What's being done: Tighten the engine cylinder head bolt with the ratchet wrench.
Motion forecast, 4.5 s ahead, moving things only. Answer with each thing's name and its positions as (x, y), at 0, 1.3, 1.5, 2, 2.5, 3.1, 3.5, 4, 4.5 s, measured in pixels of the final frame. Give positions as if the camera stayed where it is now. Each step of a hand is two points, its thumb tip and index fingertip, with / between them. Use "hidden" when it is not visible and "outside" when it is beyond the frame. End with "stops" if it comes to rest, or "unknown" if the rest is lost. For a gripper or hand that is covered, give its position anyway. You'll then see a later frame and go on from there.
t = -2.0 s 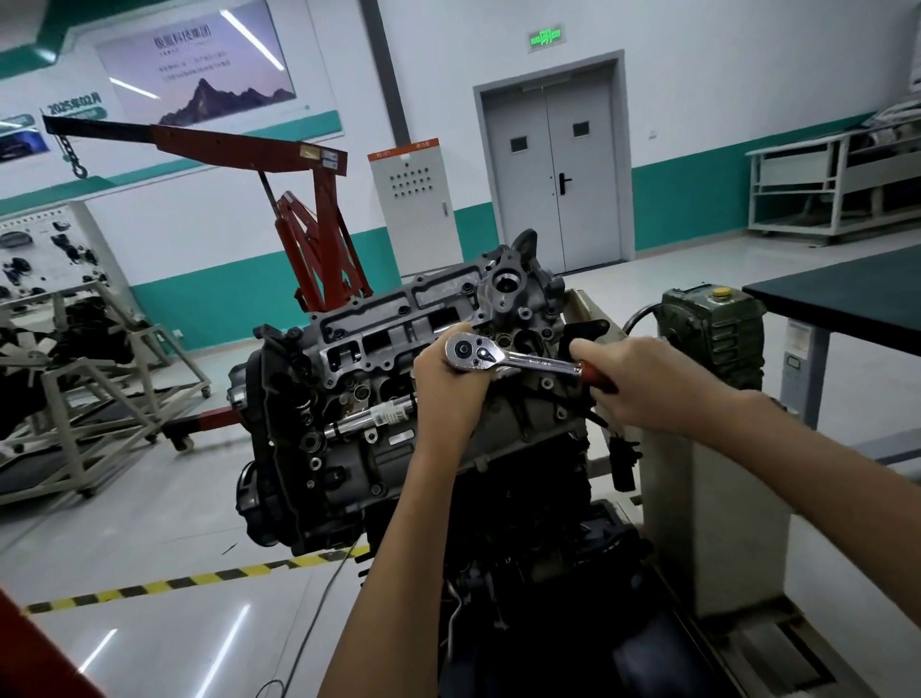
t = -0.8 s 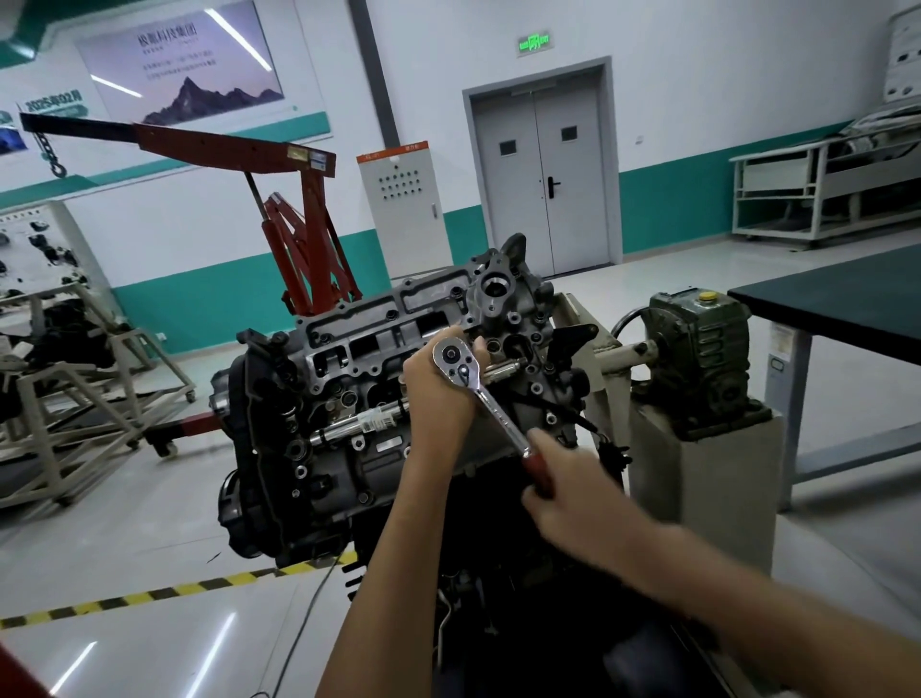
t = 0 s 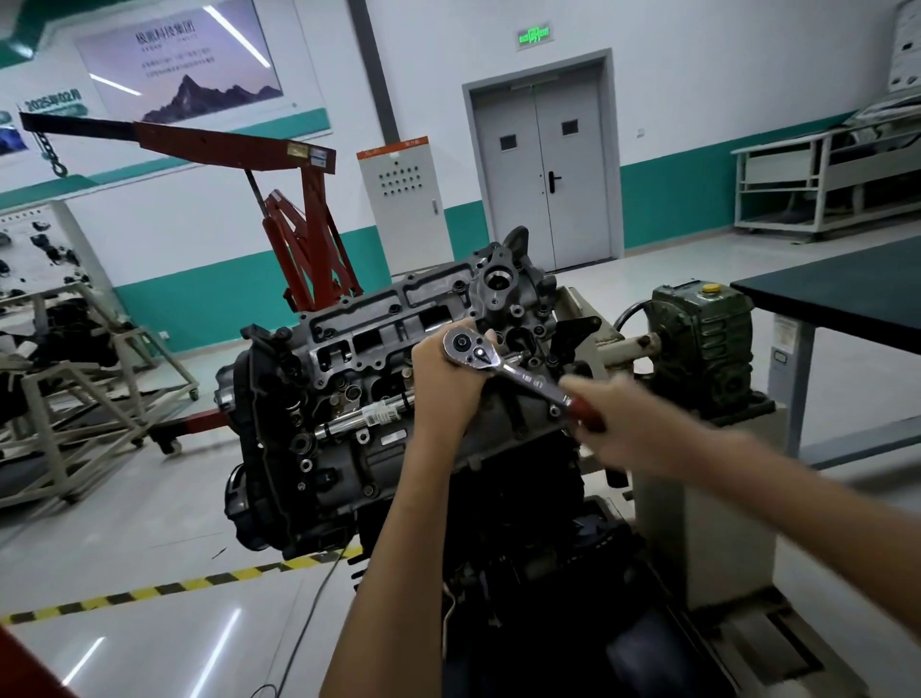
red-handled ratchet wrench with extension bar: (527, 380) (485, 418) (526, 377) (486, 417) (525, 394) (524, 366) (492, 413) (507, 399) (528, 355)
right hand: (575, 429)/(562, 414) (499, 496)/(498, 479) (577, 419)/(566, 413) (483, 501)/(474, 481) (552, 452)/(549, 436) (578, 406)/(567, 398) (515, 486)/(510, 469) (532, 464)/(540, 459) (586, 383)/(578, 385)

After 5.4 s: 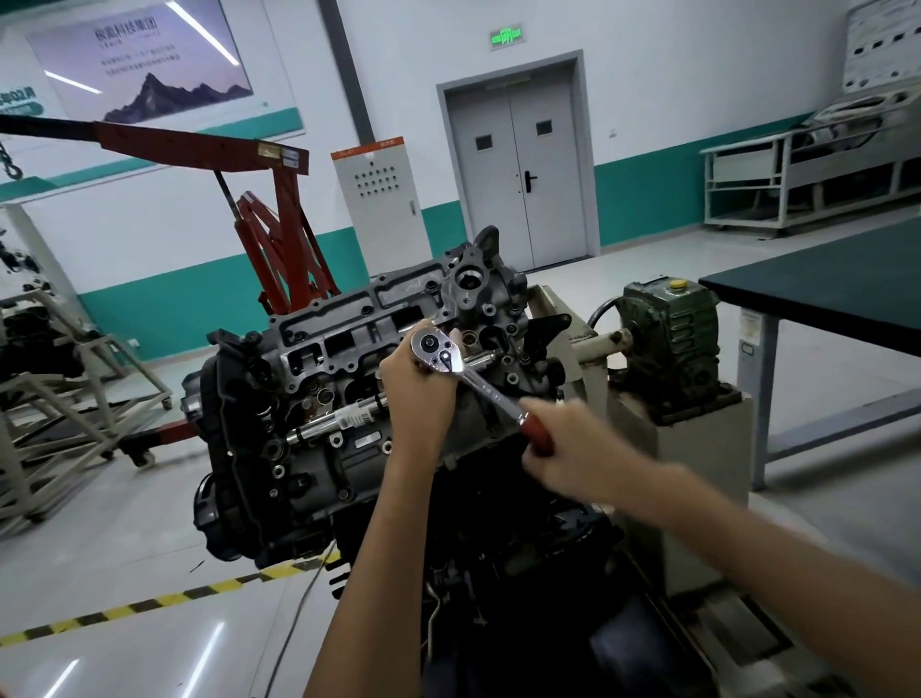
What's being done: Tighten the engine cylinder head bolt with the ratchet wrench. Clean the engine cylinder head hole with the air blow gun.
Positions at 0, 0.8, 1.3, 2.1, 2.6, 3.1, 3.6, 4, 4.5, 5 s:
red-handled ratchet wrench with extension bar: (489, 391) (486, 398) (501, 352) (500, 342) (483, 387) (510, 361) (685, 324) outside outside outside
left hand: (455, 333)/(440, 363) (449, 352)/(442, 363) (449, 353)/(438, 370) (451, 351)/(442, 367) (450, 336)/(441, 368) (452, 323)/(457, 350) (590, 267)/(580, 297) outside outside outside
right hand: (526, 451)/(520, 442) (515, 469)/(514, 457) (562, 372)/(550, 369) (562, 361)/(552, 357) (525, 444)/(520, 436) (556, 419)/(557, 412) (676, 419)/(720, 453) outside outside outside

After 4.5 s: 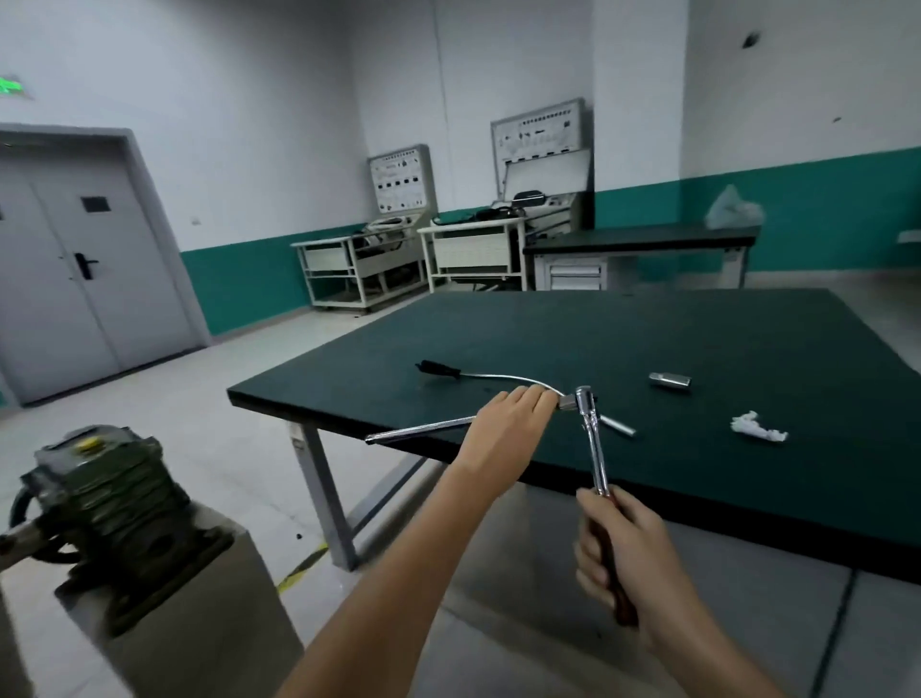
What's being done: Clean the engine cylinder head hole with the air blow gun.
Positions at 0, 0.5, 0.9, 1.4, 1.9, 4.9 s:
red-handled ratchet wrench with extension bar: (596, 453) (580, 421) (561, 411) (562, 402) (559, 404) hidden
flexible magnetic pickup tool with black handle: (521, 380) (521, 380) (521, 380) (533, 376) (547, 348) hidden
left hand: (522, 421)/(546, 405) (565, 441)/(561, 471) (553, 441)/(554, 459) (577, 422)/(566, 420) (581, 436)/(571, 422) unknown
right hand: (572, 493)/(589, 516) (558, 443)/(551, 451) (563, 418)/(557, 434) (586, 414)/(597, 399) (606, 398)/(603, 395) unknown

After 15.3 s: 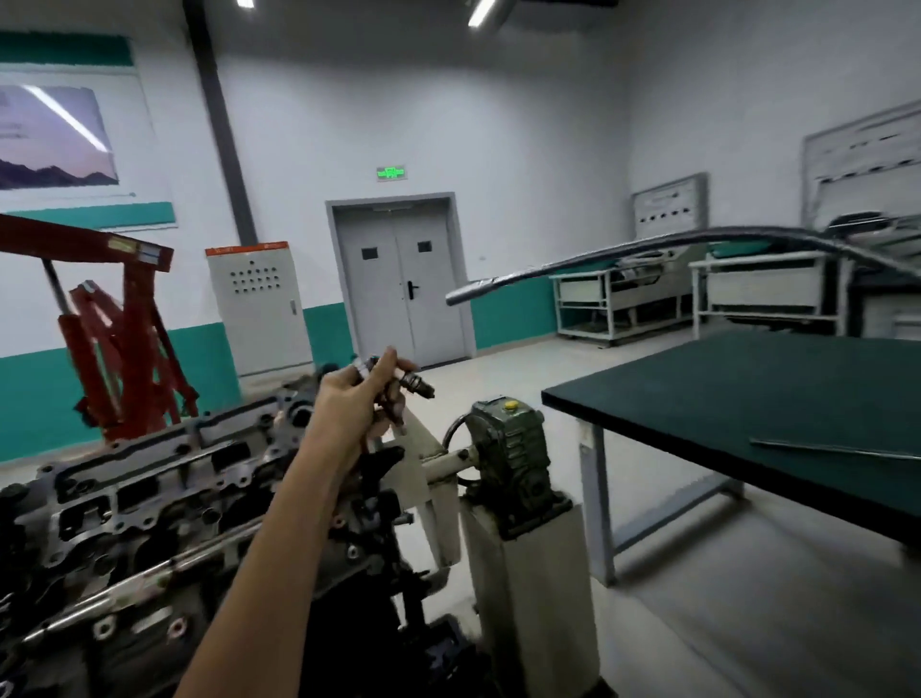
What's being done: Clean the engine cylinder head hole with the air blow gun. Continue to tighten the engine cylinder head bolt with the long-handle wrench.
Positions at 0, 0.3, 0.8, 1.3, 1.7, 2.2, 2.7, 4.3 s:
red-handled ratchet wrench with extension bar: (849, 450) (849, 450) (849, 450) (849, 450) (849, 450) (849, 450) outside hidden

